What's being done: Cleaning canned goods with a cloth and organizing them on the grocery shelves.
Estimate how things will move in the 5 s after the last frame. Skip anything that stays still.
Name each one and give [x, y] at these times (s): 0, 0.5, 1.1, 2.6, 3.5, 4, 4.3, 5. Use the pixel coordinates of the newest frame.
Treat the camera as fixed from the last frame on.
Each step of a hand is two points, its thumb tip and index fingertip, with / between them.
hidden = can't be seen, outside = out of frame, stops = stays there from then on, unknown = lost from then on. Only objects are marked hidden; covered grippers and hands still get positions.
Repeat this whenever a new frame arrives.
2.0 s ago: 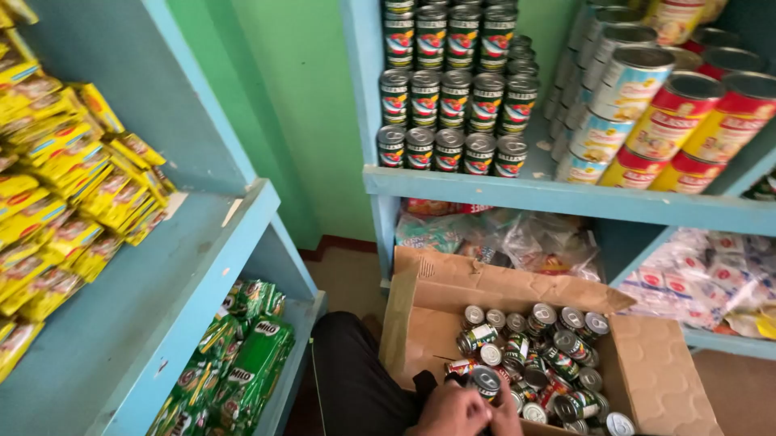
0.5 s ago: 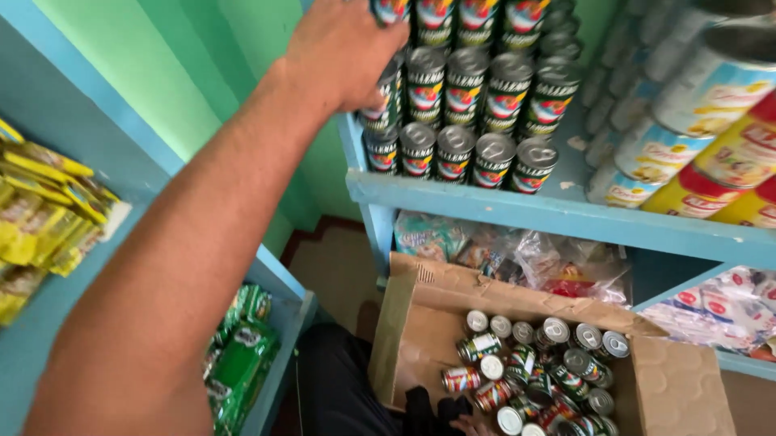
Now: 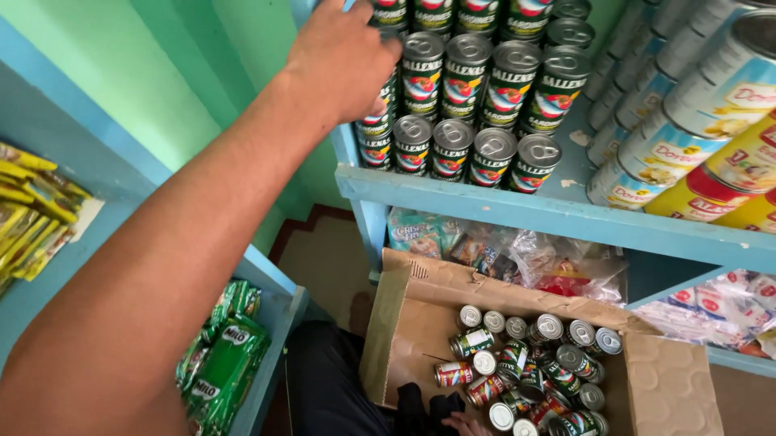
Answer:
green Sallenas sardine can: [378, 99] [378, 92] [380, 89] [379, 91] [378, 83] stops
black cloth: [427, 411] [427, 411] [427, 411] [427, 411] [427, 411] [427, 411] outside [427, 428]
left hand: [375, 111]/[372, 60] [360, 80]/[366, 59] [361, 73]/[367, 69] [360, 77]/[367, 70] [384, 107]/[406, 86] [481, 372]/[482, 361] [474, 435]/[474, 410] [399, 406]/[423, 403]
right hand: [445, 422]/[445, 410] [441, 428]/[444, 409] [442, 429]/[443, 411] [443, 430]/[443, 411] [441, 428]/[454, 403] [448, 428]/[449, 405] outside/[517, 422] [494, 398]/[502, 391]

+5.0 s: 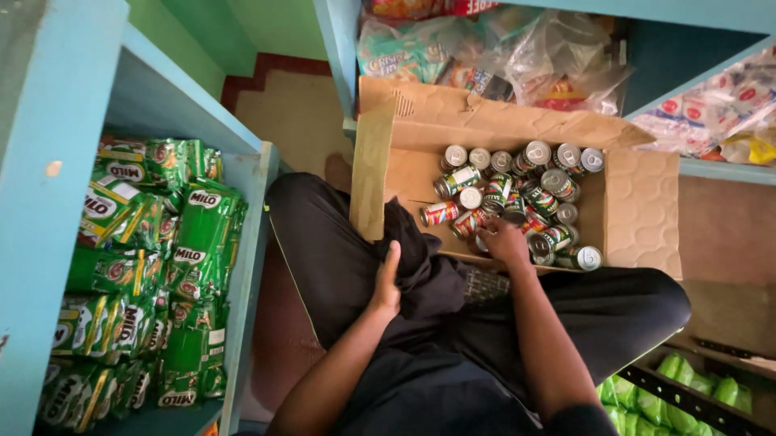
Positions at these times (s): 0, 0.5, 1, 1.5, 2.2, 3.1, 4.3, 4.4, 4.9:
black cloth: [418, 264] [421, 264] [421, 262] [428, 264] [443, 212] [487, 255] [469, 251] [464, 244] [471, 247]
green Sallenas sardine can: [552, 241] [552, 241] [543, 242] [535, 210] [518, 241] hidden hidden hidden hidden
left hand: [392, 246]/[414, 242] [399, 248]/[408, 239] [404, 244]/[416, 242] [415, 246]/[418, 246] [444, 241]/[443, 224] [473, 247]/[474, 235] [456, 266]/[454, 237] [438, 255]/[444, 236] [448, 258]/[448, 233]
right hand: [478, 231]/[485, 225] [466, 247]/[483, 224] [539, 209]/[574, 192] [519, 231]/[544, 189] [558, 233]/[521, 216] [488, 239]/[470, 230] [442, 266]/[445, 247] [442, 260]/[440, 244] [443, 258]/[450, 242]

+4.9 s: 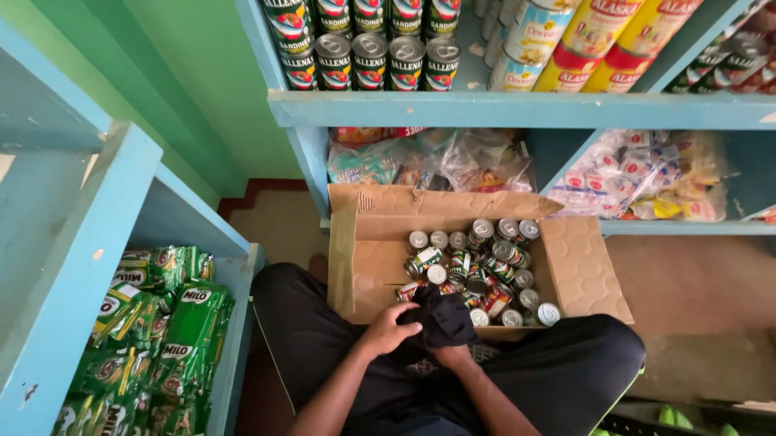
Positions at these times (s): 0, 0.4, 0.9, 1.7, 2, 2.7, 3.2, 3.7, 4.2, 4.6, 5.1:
black cloth: [441, 317] [437, 314] [403, 308] [409, 313] [409, 313] [412, 311] [451, 276] [444, 285] [437, 291] [427, 309] [436, 287]
green Sallenas sardine can: hidden hidden [471, 307] [494, 302] [492, 301] [487, 302] [477, 299] [469, 305] [461, 308] [468, 306] [473, 300]
left hand: [420, 328]/[418, 306] [423, 324]/[415, 305] [382, 293]/[383, 289] [395, 299]/[392, 298] [395, 299]/[393, 298] [406, 305]/[394, 301] [466, 306]/[441, 281] [458, 306]/[437, 281] [449, 306]/[433, 288] [422, 293]/[410, 277] [481, 319]/[473, 309]
right hand: [418, 331]/[422, 315] [419, 324]/[419, 313] [449, 320]/[459, 298] [465, 296]/[487, 274] [461, 293]/[488, 273] [459, 293]/[487, 275] [464, 297]/[477, 276] [458, 303]/[469, 282] [452, 308]/[462, 286] [447, 311]/[467, 286] [469, 301]/[468, 292]

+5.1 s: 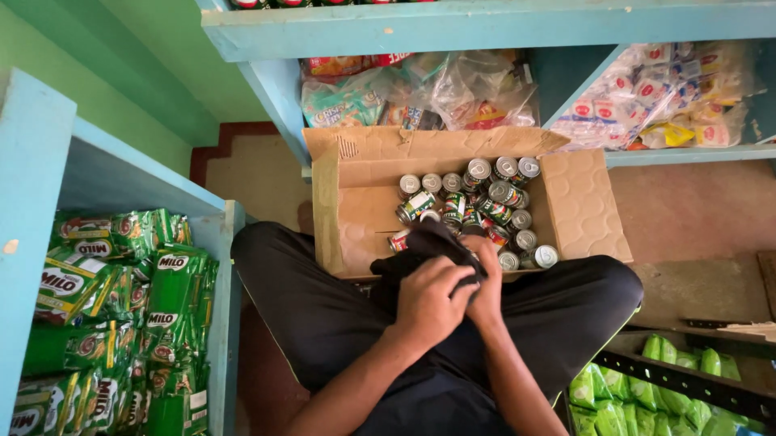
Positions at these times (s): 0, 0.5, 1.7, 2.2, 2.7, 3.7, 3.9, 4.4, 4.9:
black cloth: [427, 252] [433, 246] [427, 249] [424, 250] [417, 254] [426, 248] [445, 242] [401, 256] [428, 256]
green Sallenas sardine can: [468, 261] [474, 254] [465, 265] [467, 263] [460, 264] [468, 256] [469, 258] [482, 256] [437, 296]
left hand: [476, 286]/[468, 276] [468, 287]/[468, 269] [453, 279]/[456, 254] [453, 274]/[447, 260] [457, 277]/[451, 260] [460, 288]/[466, 273] [438, 264]/[442, 255] [383, 228]/[389, 221] [439, 254]/[434, 241]
right hand: [463, 261]/[462, 251] [465, 255]/[470, 236] [453, 266]/[461, 247] [455, 264]/[466, 247] [449, 268]/[458, 249] [452, 263]/[461, 241] [453, 262]/[465, 241] [491, 248]/[472, 242] [453, 269]/[432, 264]

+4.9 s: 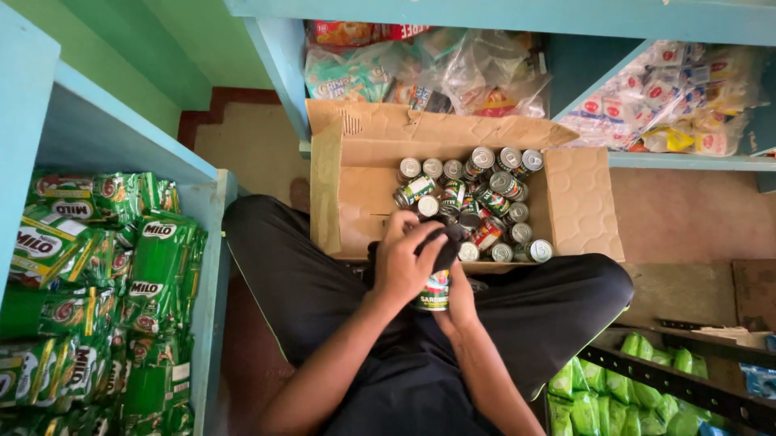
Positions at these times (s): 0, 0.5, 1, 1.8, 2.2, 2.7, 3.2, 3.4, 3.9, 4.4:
black cloth: [434, 246] [439, 244] [429, 239] [431, 240] [434, 236] [434, 235] [430, 238] [437, 247] [409, 246] [428, 238]
green Sallenas sardine can: [434, 286] [440, 283] [437, 277] [444, 276] [447, 275] [444, 274] [439, 278] [450, 287] [443, 265] [458, 280]
left hand: [445, 245]/[442, 232] [448, 252]/[443, 235] [425, 232]/[423, 218] [467, 277]/[466, 257] [449, 244]/[439, 226] [446, 249]/[433, 228] [438, 246]/[422, 222] [456, 277]/[441, 249] [401, 209]/[396, 204] [456, 282]/[457, 266]
right hand: [453, 260]/[432, 253] [457, 256]/[443, 253] [454, 254]/[434, 253] [474, 252]/[454, 244] [462, 252]/[445, 246] [459, 253]/[443, 247] [453, 256]/[435, 250] [461, 257]/[443, 250] [464, 245]/[431, 246] [466, 250]/[446, 244]

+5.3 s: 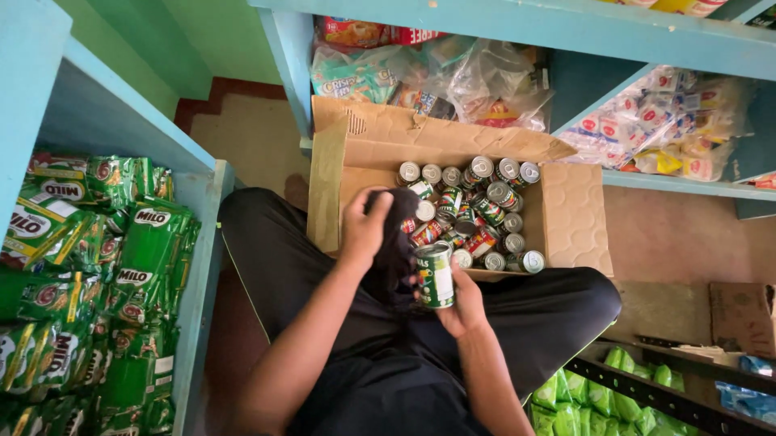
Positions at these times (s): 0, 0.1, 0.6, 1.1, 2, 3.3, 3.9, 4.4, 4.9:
black cloth: [395, 246] [390, 243] [417, 242] [411, 239] [419, 246] [412, 245] [411, 246] [416, 240] [420, 238]
green Sallenas sardine can: [435, 275] [442, 271] [440, 275] [435, 268] [437, 278] [449, 258] [456, 254] stops
left hand: [393, 199]/[393, 193] [376, 193]/[378, 190] [440, 270]/[434, 255] [431, 253]/[422, 239] [430, 258]/[422, 248] [430, 255]/[421, 245] [442, 270]/[441, 255] [442, 271]/[443, 251] [442, 275]/[452, 251]
right hand: [454, 256]/[424, 257] [462, 254]/[432, 254] [456, 254]/[442, 253] [450, 252]/[430, 254] [451, 254]/[433, 251] [469, 251]/[456, 241] [470, 251]/[457, 243] [476, 251]/[461, 243] [479, 250]/[462, 242]

